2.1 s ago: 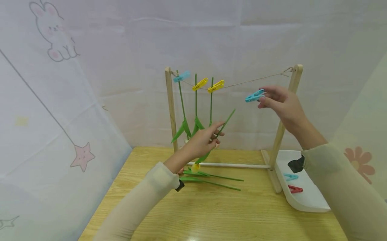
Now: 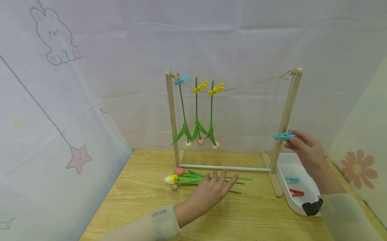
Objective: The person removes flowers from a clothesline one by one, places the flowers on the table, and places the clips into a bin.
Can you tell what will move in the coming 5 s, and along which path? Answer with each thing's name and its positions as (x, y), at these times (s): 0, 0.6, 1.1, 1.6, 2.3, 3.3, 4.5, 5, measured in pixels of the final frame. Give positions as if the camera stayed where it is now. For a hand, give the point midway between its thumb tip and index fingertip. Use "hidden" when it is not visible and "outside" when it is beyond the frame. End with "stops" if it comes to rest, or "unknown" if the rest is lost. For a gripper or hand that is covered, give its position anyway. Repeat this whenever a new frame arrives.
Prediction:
pale yellow tulip: (206, 179) (204, 185) (203, 188) (201, 190) (201, 193) (199, 200) (203, 201) (203, 201)
blue clothespin: (284, 137) (291, 142) (301, 147) (304, 152) (311, 161) (301, 188) stops
left hand: (225, 181) (224, 188) (220, 193) (221, 195) (220, 196) (218, 196) (211, 177) (207, 152)
right hand: (284, 136) (293, 142) (303, 148) (306, 153) (312, 161) (325, 165) (297, 141) (282, 128)

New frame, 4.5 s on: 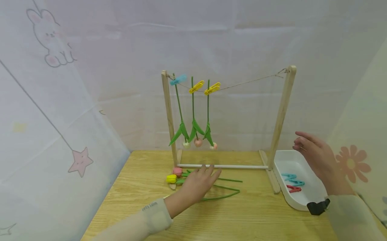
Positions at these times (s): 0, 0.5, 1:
left hand: (210, 176) (205, 151) (199, 128)
right hand: (293, 138) (277, 125) (260, 110)

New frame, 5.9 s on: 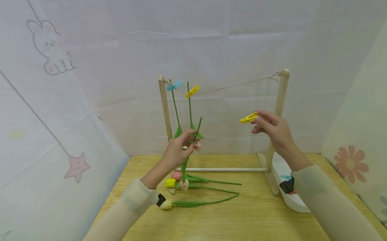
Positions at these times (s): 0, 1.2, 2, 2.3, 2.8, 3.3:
pale pink-white tulip: (189, 151) (194, 171) (193, 186) (197, 187) (197, 189) (196, 191)
yellow clothespin: (249, 118) (290, 142) (305, 155) (308, 158) (312, 162) (300, 177)
left hand: (192, 138) (199, 166) (210, 184) (212, 189) (212, 192) (210, 191)
right hand: (249, 117) (291, 141) (307, 155) (309, 159) (314, 162) (317, 161)

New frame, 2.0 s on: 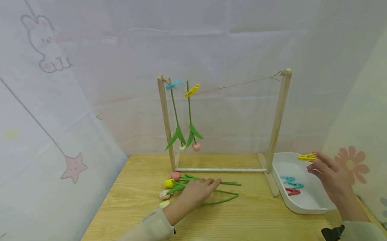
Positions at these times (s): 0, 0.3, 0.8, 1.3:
yellow clothespin: (307, 157) (310, 160) (314, 165) (302, 180)
left hand: (209, 186) (211, 191) (211, 194) (209, 193)
right hand: (309, 157) (312, 161) (316, 164) (320, 164)

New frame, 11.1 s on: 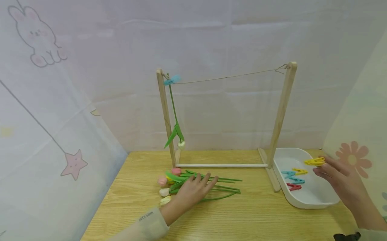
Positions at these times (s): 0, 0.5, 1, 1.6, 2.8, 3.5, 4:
yellow clothespin: (314, 162) (321, 166) (328, 170) (312, 196) stops
left hand: (205, 182) (204, 184) (204, 185) (204, 184) (196, 162) (192, 146) (180, 132)
right hand: (315, 162) (323, 168) (332, 171) (334, 174) (318, 160) (297, 147) (277, 134)

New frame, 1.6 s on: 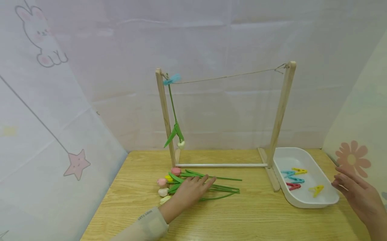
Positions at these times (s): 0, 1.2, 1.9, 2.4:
left hand: (204, 184) (196, 162) (191, 146) (179, 132)
right hand: (334, 174) (317, 159) (297, 147) (276, 133)

